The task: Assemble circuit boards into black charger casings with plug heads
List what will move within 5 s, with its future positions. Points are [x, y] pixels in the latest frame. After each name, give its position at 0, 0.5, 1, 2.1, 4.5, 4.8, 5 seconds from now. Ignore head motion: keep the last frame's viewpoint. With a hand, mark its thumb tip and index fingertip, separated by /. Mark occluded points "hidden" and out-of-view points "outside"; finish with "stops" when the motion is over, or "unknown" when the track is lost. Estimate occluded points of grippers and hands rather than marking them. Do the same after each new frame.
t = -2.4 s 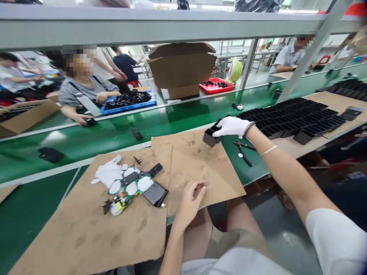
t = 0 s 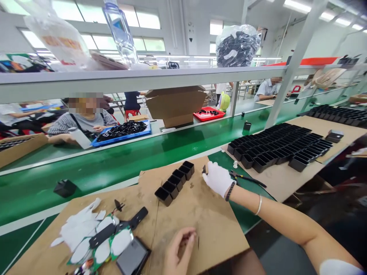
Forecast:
black charger casing: [163, 196] [164, 197] [189, 234] [186, 254] [205, 254] stops
green circuit board with plug head: [205, 170] [204, 190] [210, 182] [228, 237] hidden [215, 259] [213, 257]
left hand: [189, 233]/[191, 231] [167, 206]/[167, 195] [191, 240]/[189, 229] [199, 248]/[185, 241] [207, 260]/[204, 235] [208, 257]/[205, 234] [208, 256]/[204, 234]
right hand: [205, 173]/[210, 169] [218, 195]/[205, 193] [211, 190]/[210, 187] [229, 259]/[235, 235] unknown

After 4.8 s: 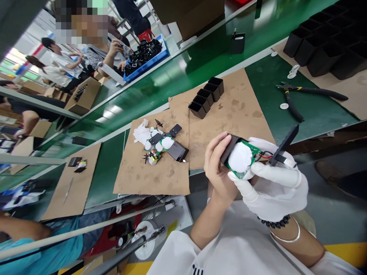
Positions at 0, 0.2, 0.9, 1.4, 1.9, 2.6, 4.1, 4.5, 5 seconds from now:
black charger casing: [230, 150] [229, 150] [227, 148] [235, 138] [234, 138] [241, 133] [238, 145] [238, 144] [242, 145]
green circuit board with plug head: [241, 157] [240, 156] [234, 148] [239, 135] [237, 133] [245, 128] hidden hidden hidden
left hand: [234, 153]/[232, 136] [234, 152]/[231, 136] [235, 149]/[228, 134] [238, 147]/[233, 128] [238, 147]/[234, 132] [220, 136]/[217, 132] [248, 150]/[239, 135] [242, 145]/[238, 136] [242, 151]/[235, 133]
right hand: [230, 175]/[236, 165] [233, 172]/[242, 168] [224, 161]/[231, 153] [237, 145]/[235, 135] [237, 147]/[232, 134] [247, 137]/[243, 133] [242, 141]/[243, 135] [239, 141]/[242, 142] [241, 148]/[235, 137]

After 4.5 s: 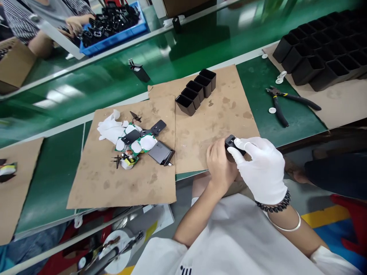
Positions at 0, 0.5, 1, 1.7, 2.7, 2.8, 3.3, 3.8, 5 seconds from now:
black charger casing: [232, 148] [236, 150] [241, 140] [273, 122] [204, 30] [201, 26] [142, 48] stops
black charger casing: [161, 154] [161, 154] [161, 154] [161, 154] [161, 154] [161, 154] [161, 154] [174, 151] [204, 172]
left hand: [235, 148]/[231, 138] [234, 154]/[229, 136] [231, 155]/[221, 134] [231, 151]/[231, 142] [238, 153]/[236, 140] [238, 153]/[235, 139] [240, 153]/[235, 139] [221, 190]/[220, 179] [181, 154]/[231, 155]
right hand: [233, 145]/[236, 146] [233, 151]/[228, 140] [238, 145]/[236, 135] [270, 123]/[259, 120] unknown

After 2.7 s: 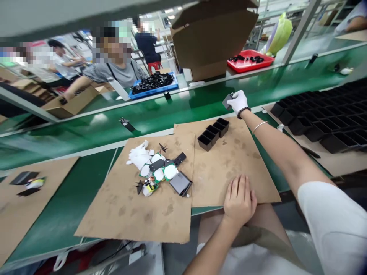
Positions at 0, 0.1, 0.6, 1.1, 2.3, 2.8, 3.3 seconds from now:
black charger casing: [224, 101] [222, 98] [200, 122] stops
black charger casing: [180, 183] [180, 183] [180, 183] [193, 184] [227, 207] [228, 198] [232, 210]
green circuit board with plug head: [187, 190] [187, 190] [187, 190] hidden hidden [219, 189] [212, 196]
black-handled cutting pliers: [304, 150] [304, 150] [304, 150] [304, 150] [304, 150] [304, 150] [283, 149]
left hand: [252, 192]/[249, 178] [252, 192]/[248, 178] [253, 192]/[248, 177] [240, 231]/[238, 218] [210, 188]/[249, 193] [250, 211]/[235, 191] [251, 231]/[237, 200]

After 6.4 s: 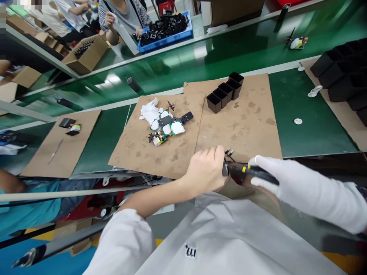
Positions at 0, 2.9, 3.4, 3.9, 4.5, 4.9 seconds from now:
black charger casing: [224, 166] [230, 147] [220, 144] [225, 145] [233, 164] [232, 164]
green circuit board with plug head: [229, 159] [204, 130] stops
black-handled cutting pliers: [248, 170] [311, 113] stops
green circuit board with plug head: [298, 43] [298, 43] [221, 45] hidden hidden hidden
left hand: [222, 167]/[219, 161] [235, 150]/[233, 141] [231, 149]/[227, 141] [237, 151]/[231, 143] [256, 174]/[245, 160] [249, 175]/[242, 148]
right hand: [252, 177]/[251, 174] [286, 92]/[299, 79] [219, 61]/[222, 59] [319, 70]/[278, 88] [326, 130]/[289, 124] unknown

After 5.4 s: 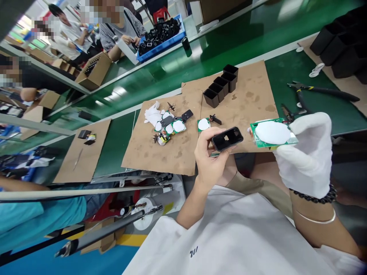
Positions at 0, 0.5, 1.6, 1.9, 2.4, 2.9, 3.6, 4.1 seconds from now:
black charger casing: [227, 139] [237, 136] [243, 135] [244, 135] [243, 134] [241, 135] [241, 135] [242, 132]
green circuit board with plug head: [272, 133] [266, 143] [261, 140] [259, 142] [255, 142] [255, 141] stops
left hand: [236, 144]/[223, 133] [240, 143]/[237, 134] [246, 141]/[242, 136] [249, 145]/[242, 137] [244, 140]/[242, 136] [244, 140]/[239, 137] [245, 141]/[238, 137] [247, 138]/[239, 135]
right hand: [268, 145]/[292, 134] [247, 159]/[276, 151] [246, 156]/[263, 145] [246, 158]/[257, 156] [242, 160]/[253, 158] [247, 154]/[252, 153] [245, 149]/[255, 145] [246, 149]/[253, 147]

